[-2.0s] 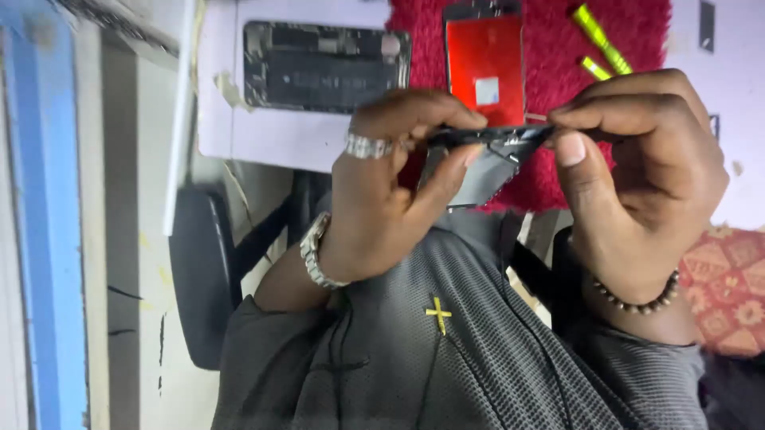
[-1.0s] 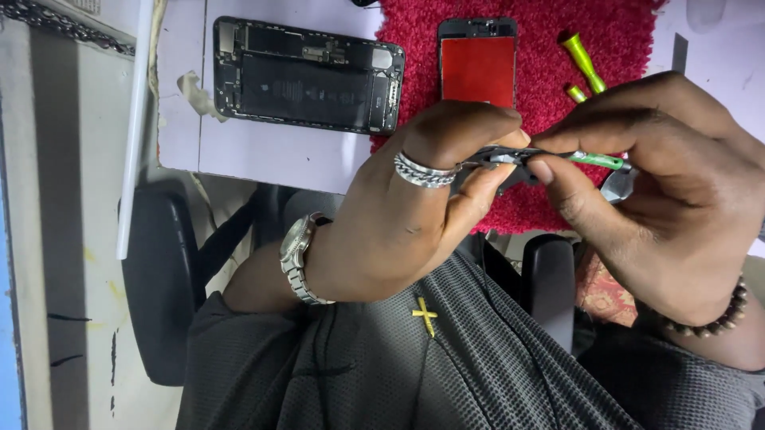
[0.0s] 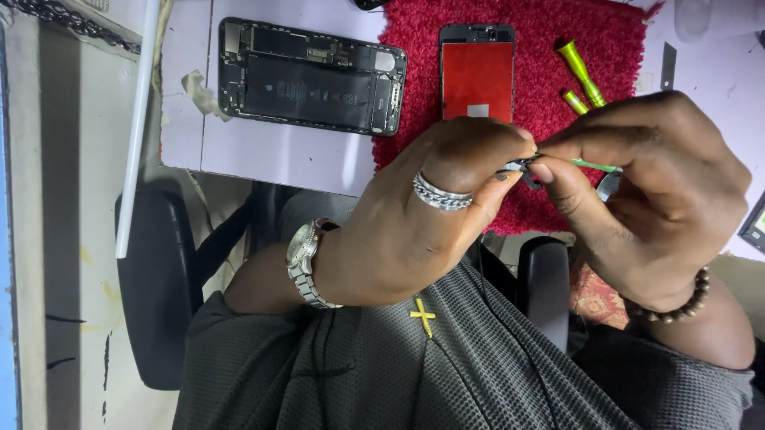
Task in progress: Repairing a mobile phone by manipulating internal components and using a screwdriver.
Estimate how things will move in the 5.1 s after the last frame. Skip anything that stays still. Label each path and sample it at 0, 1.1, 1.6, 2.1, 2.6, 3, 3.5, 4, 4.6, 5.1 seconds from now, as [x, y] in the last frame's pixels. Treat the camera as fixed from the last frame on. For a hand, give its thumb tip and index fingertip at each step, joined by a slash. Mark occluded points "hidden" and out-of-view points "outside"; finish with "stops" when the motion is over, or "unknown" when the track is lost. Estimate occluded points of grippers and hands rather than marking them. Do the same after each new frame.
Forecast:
phone screen assembly with grey metal back: [519, 167] [470, 216] [462, 214] [459, 211] [450, 215] [442, 263] [442, 265] [436, 261] [424, 257] [451, 249]
left hand: [515, 180]/[519, 145] [488, 230]/[486, 190] [474, 233]/[477, 179] [467, 214]/[476, 175] [485, 239]/[468, 166] [446, 230]/[468, 196] [448, 242]/[451, 232] [429, 238]/[431, 220] [424, 218]/[427, 208] [447, 226]/[451, 210]
right hand: [531, 155]/[550, 151] [502, 217]/[521, 204] [505, 210]/[519, 199] [501, 204]/[515, 193] [493, 195]/[504, 189] [471, 213]/[482, 207] [458, 243]/[471, 235] [532, 236]/[534, 225] [602, 140]/[608, 139] unknown

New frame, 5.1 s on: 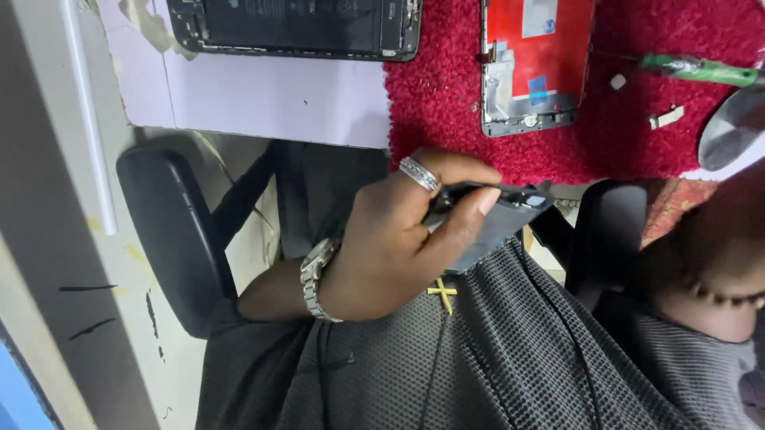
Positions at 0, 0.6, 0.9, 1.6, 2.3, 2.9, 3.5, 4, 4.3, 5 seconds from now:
phone screen assembly with grey metal back: [490, 227] [493, 219] [497, 216] [503, 219] [514, 225] [516, 225] [517, 223] [514, 222] [509, 219] [501, 219]
slim yellow-green precision screwdriver: hidden [631, 172] [635, 183] [647, 212] [655, 222] [660, 217] [660, 227] [640, 248] [664, 222] [666, 217]
left hand: [485, 196]/[492, 173] [482, 213]/[488, 186] [483, 217]/[490, 189] [490, 226]/[500, 197] [496, 233]/[501, 208] [499, 233]/[503, 210] [500, 231]/[503, 208] [498, 228]/[502, 204] [489, 221]/[491, 197] [484, 212]/[486, 189]

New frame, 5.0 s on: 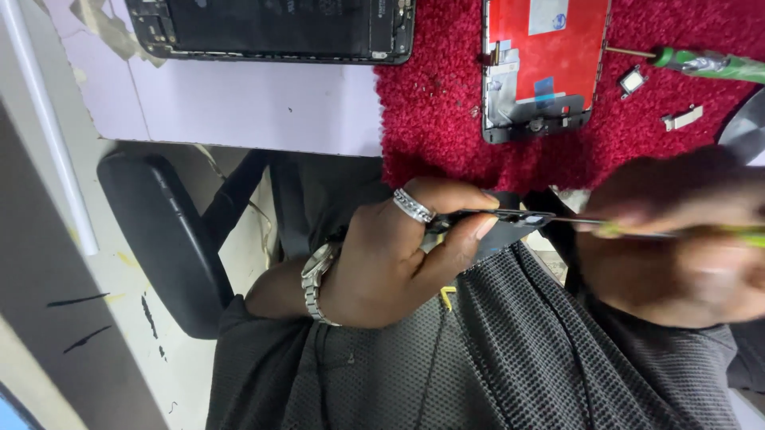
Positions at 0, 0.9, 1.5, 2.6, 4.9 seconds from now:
phone screen assembly with grey metal back: [502, 231] [477, 237] [466, 227] [474, 220] [463, 241]
slim yellow-green precision screwdriver: [681, 233] [574, 202] [558, 187] [560, 190] hidden
left hand: [484, 223]/[486, 198] [477, 194]/[482, 173] [466, 187]/[481, 151] [471, 192]/[475, 165] [447, 195]/[458, 186]
right hand: [694, 234]/[679, 232] [508, 230]/[529, 171] [497, 193]/[518, 156] [508, 181]/[527, 163] unknown

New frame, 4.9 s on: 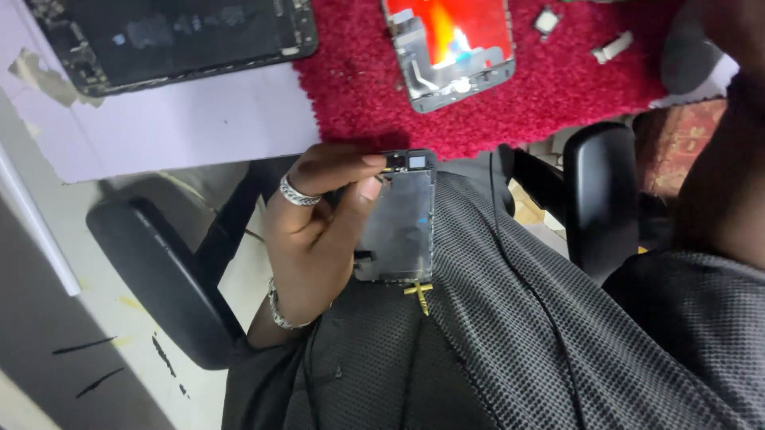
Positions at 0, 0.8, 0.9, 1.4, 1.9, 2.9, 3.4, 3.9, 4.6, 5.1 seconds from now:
phone screen assembly with grey metal back: [394, 220] [425, 224] [422, 224] [410, 220] [408, 214] [416, 220] [421, 224] [435, 231] [432, 212] [429, 207]
small square silver earpiece speaker: [546, 20] [546, 20] [546, 20] [513, 95] [439, 157] [454, 173] [457, 164] [448, 171] [440, 179] [440, 173]
left hand: [371, 179]/[375, 168] [403, 183]/[410, 168] [404, 185]/[409, 167] [396, 176]/[405, 161] [398, 177]/[407, 159] [399, 176]/[413, 160] [414, 176]/[428, 164] [422, 184]/[447, 161] [423, 196]/[429, 143] [429, 196]/[421, 131]

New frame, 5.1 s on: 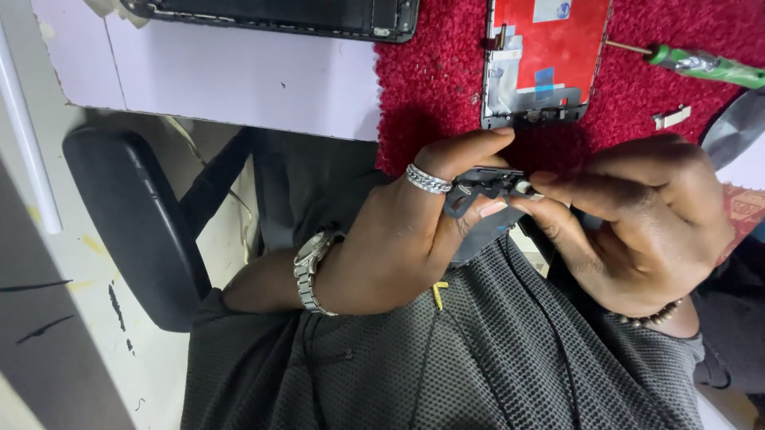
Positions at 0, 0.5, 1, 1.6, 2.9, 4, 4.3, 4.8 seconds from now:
phone screen assembly with grey metal back: [484, 215] [479, 217] [496, 226] [496, 235] [480, 247] stops
small square silver earpiece speaker: [524, 188] [520, 196] [529, 191] hidden hidden [556, 199] [623, 192] [523, 217]
left hand: [488, 204]/[501, 138] [497, 212]/[499, 157] [487, 206]/[510, 183] [485, 206]/[517, 189] [481, 199]/[494, 177] [474, 201]/[483, 194] [478, 205]/[484, 196] [490, 214]/[485, 173]
right hand: [514, 201]/[551, 172] [510, 211]/[548, 183] [546, 209]/[564, 187] [515, 211]/[541, 187] [517, 223]/[552, 182] [545, 213]/[585, 194] [617, 214]/[656, 184] [510, 228]/[542, 211]

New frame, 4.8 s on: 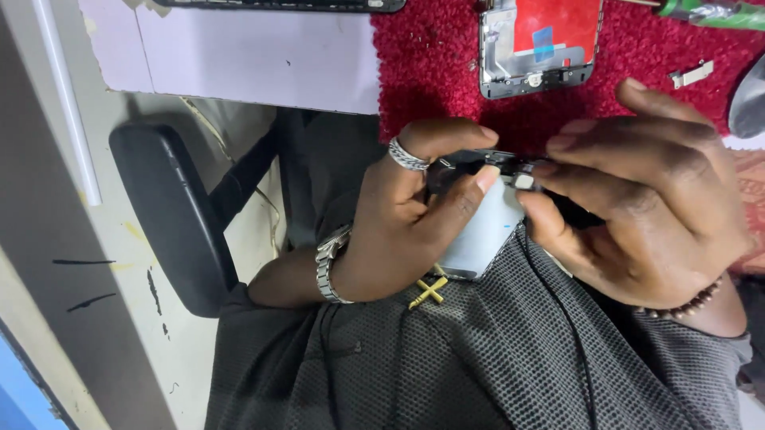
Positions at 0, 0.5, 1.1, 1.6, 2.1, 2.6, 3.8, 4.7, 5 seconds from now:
phone screen assembly with grey metal back: [483, 217] [483, 216] [485, 216] [489, 214] [482, 223] [499, 219] [527, 222] [535, 217] [541, 217]
left hand: [491, 180]/[485, 140] [487, 187]/[486, 130] [485, 179]/[483, 132] [475, 179]/[489, 139] [508, 200]/[498, 165] [501, 182]/[496, 160] [493, 220]/[508, 206] [501, 217]/[516, 208] [508, 217]/[524, 209]
right hand: [511, 194]/[542, 173] [511, 185]/[545, 165] [527, 194]/[536, 182] [525, 197]/[532, 184] [527, 194]/[542, 200] [571, 188]/[564, 155] [546, 229]/[550, 209] [555, 223]/[556, 206] [550, 219]/[556, 207]

